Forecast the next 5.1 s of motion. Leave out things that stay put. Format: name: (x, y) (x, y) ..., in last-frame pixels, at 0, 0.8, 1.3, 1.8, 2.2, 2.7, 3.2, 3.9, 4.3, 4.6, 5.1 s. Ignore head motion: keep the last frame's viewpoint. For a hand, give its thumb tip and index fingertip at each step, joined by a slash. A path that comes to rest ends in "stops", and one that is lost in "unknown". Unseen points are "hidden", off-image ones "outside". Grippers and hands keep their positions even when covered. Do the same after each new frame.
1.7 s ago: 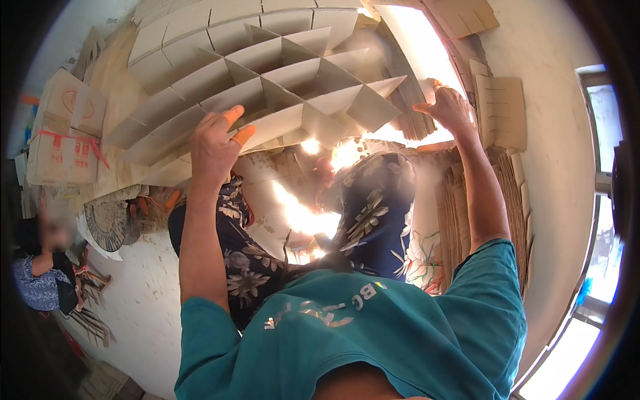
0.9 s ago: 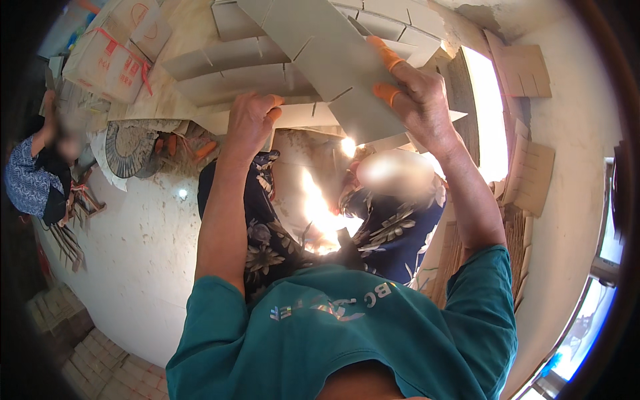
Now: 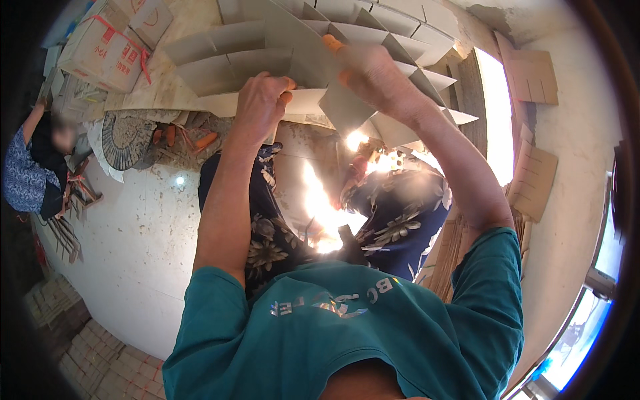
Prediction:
cardboard divider grid: (295, 70) (340, 69) (341, 73) (323, 67) (262, 68) (318, 56) (314, 55) (312, 49) (316, 56) (313, 64) (315, 61)
short slotted cardboard strip: (310, 55) (319, 77) (319, 77) (319, 77) hidden hidden hidden hidden hidden hidden hidden
short slotted cardboard strip: hidden (500, 124) (499, 100) (506, 95) (285, 44) (240, 54) (229, 41) (227, 45) (229, 48) (244, 57) (246, 59)
left hand: (286, 95)/(290, 85) (277, 99)/(279, 70) (247, 95)/(240, 69) (237, 96)/(226, 70) (239, 90)/(238, 81) (241, 87)/(241, 78) (246, 87)/(245, 76) (250, 89)/(249, 80) (249, 84)/(248, 76) (246, 84)/(249, 76) (261, 83)/(263, 41)
right hand: (348, 73)/(341, 65) (432, 93)/(441, 74) (495, 150)/(499, 153) (522, 128)/(529, 114) (343, 54)/(348, 38) (296, 62)/(280, 32) (299, 65)/(286, 43) (304, 64)/(304, 62) (292, 68)/(271, 40) (292, 89)/(276, 67) (340, 27)/(370, 4)

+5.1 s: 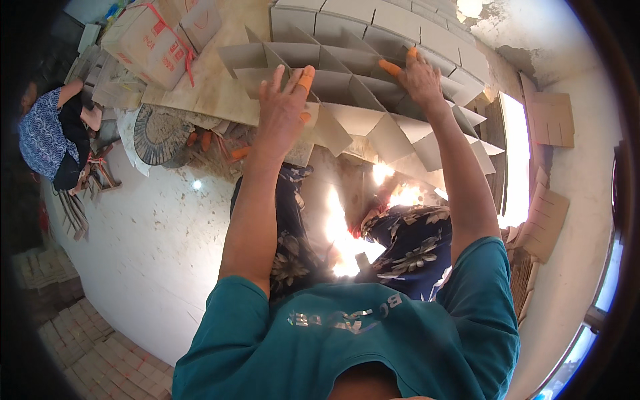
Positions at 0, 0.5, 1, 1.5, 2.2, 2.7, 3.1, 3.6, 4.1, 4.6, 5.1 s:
cardboard divider grid: (355, 95) (342, 114) (219, 61) (221, 76) (215, 95) stops
short slotted cardboard strip: (514, 158) (514, 158) (514, 158) (514, 158) (515, 170) (522, 144) (527, 138) (569, 119) (524, 117) stops
long slotted cardboard strip: hidden hidden hidden hidden hidden (387, 26) (387, 26) (387, 26) (383, 28) (388, 27) (384, 56)
left hand: (302, 109)/(310, 69) (300, 118)/(306, 103) (203, 103)/(199, 80) (220, 102)/(206, 102) (301, 136)/(293, 129) (303, 120)/(295, 113) (306, 127)/(297, 118) (397, 62)/(408, 39) (417, 56)/(414, 48) (414, 42)/(424, 37) (413, 65)/(427, 62)
right hand: (379, 64)/(407, 44) (361, 123)/(363, 118) (436, 135)/(446, 116) (492, 180)/(508, 177) (488, 169)/(491, 173) (500, 175)/(508, 174) (516, 173)/(517, 161) (549, 137)/(559, 131) (501, 126)/(497, 126) (495, 120)/(491, 124) (495, 119)/(491, 124)

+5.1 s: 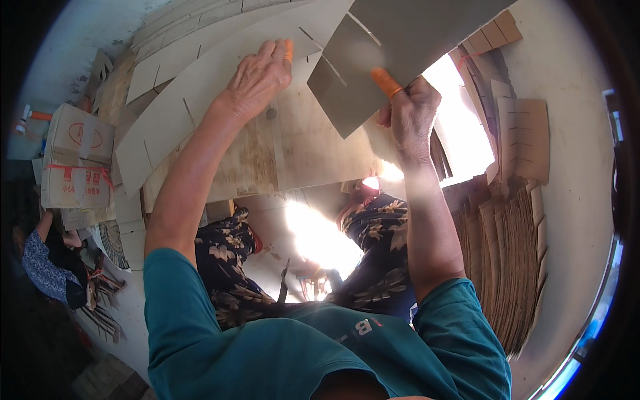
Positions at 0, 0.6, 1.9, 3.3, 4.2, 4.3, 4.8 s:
short slotted cardboard strip: (400, 45) (397, 46) (365, 53) (389, 43) (387, 42) (386, 42) (362, 39)
long slotted cardboard strip: (230, 80) (241, 92) (280, 138) (298, 168) (309, 153) (309, 153) (303, 159)
long slotted cardboard strip: (215, 40) (215, 40) (219, 52) (266, 110) (298, 109) (298, 109) (282, 124)
long slotted cardboard strip: hidden hidden hidden (232, 41) (223, 49) (223, 49) (212, 41)
left hand: (263, 68)/(275, 55) (272, 87)/(282, 72) (264, 41)/(282, 24) (312, 116)/(329, 95) (265, 40)/(263, 38) (265, 38)/(264, 32) (251, 18)/outside
right hand: (378, 71)/(380, 79) (375, 71)/(377, 78) (351, 81)/(351, 88) (378, 70)/(378, 74) (375, 68)/(376, 73) (374, 68)/(376, 73) (360, 78)/(370, 86)

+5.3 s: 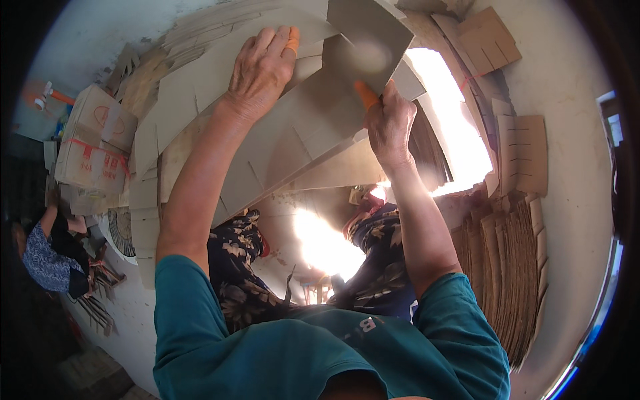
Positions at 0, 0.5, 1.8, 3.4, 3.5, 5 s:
short slotted cardboard strip: (365, 55) (330, 58) (348, 112) stops
long slotted cardboard strip: (310, 165) (295, 174) hidden hidden hidden hidden
long slotted cardboard strip: (295, 130) (276, 139) hidden hidden hidden hidden
long slotted cardboard strip: (240, 65) (233, 100) hidden hidden hidden hidden
cardboard divider grid: hidden hidden (277, 146) (255, 153) (255, 153) (259, 147)
short slotted cardboard strip: (452, 118) (452, 118) (439, 95) (294, 138) (299, 137) (278, 131)
left hand: (277, 56)/(294, 34) (268, 84)/(283, 65) (235, 149)/(229, 126) (260, 188)/(256, 183) (260, 189)/(256, 183) (259, 177)/(253, 175)
right hand: (365, 91)/(374, 96) (348, 77)/(340, 73) (451, 142)/(459, 142) (353, 136)/(344, 98) (354, 134)/(346, 96) (327, 143)/(315, 129)

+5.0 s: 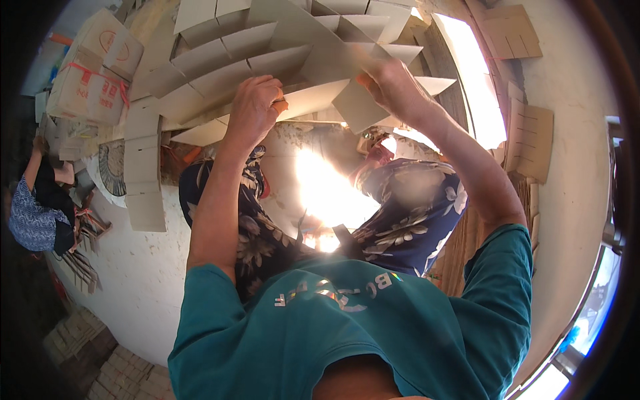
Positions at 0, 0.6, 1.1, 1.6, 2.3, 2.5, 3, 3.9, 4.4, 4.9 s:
cardboard divider grid: (290, 72) (306, 67) (316, 66) (284, 73) (246, 88) (253, 83) (257, 80) (304, 72) (280, 69) (271, 63)
short slotted cardboard strip: (472, 80) (472, 80) (460, 65) (433, 52) (269, 68) (263, 73) (264, 83) (271, 81) (271, 81) hidden
short slotted cardboard strip: hidden hidden hidden hidden (462, 79) (462, 79) (462, 79) (457, 65) (413, 40) (159, 107)
left hand: (284, 104)/(278, 100) (263, 115)/(261, 93) (249, 115)/(244, 93) (231, 120)/(227, 106) (237, 115)/(238, 103) (239, 115)/(240, 103) (240, 107)/(241, 98) (228, 116)/(221, 99) (205, 126)/(200, 112) (211, 121)/(207, 111)
right hand: (364, 78)/(353, 63) (409, 70)/(413, 50) (451, 110)/(456, 110) (459, 59)/(466, 31) (331, 72)/(314, 61) (315, 75)/(292, 52) (298, 93)/(290, 83) (459, 114)/(459, 115) (448, 45)/(451, 25) (250, 73)/(245, 62)

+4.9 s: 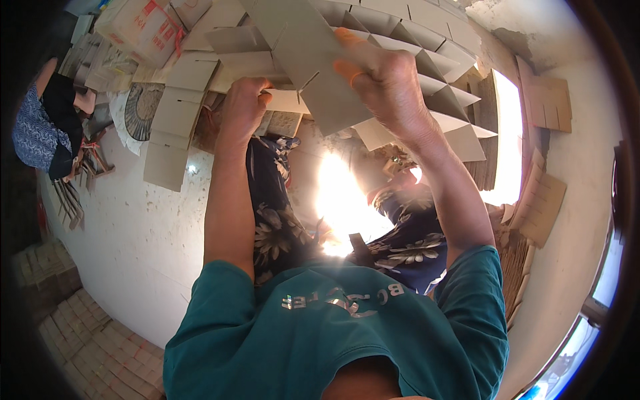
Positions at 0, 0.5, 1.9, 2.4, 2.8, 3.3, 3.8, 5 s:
cardboard divider grid: (360, 65) (355, 65) (426, 60) (421, 84) outside (195, 33) (227, 42) (227, 42)
short slotted cardboard strip: (310, 55) (286, 57) hidden hidden hidden hidden hidden hidden
short slotted cardboard strip: (507, 135) (507, 135) (507, 135) (507, 135) (506, 132) (512, 118) (520, 112) (506, 117)
long slotted cardboard strip: hidden hidden (380, 3) (380, 3) (380, 3) (380, 3) (380, 3) (344, 3)
left hand: (269, 96)/(268, 86) (271, 91)/(271, 80) (319, 47)/(347, 7) (305, 47)/(312, 33) outside (189, 55)/(181, 51) (352, 22)/(351, 3) (412, 15)/(421, 7)
right hand: (346, 66)/(345, 55) (323, 68)/(317, 55) (413, 106)/(422, 94) (522, 148)/(529, 152) (487, 150)/(496, 153) (504, 155)/(501, 157) (516, 156)/(511, 160) (484, 141)/(494, 153)

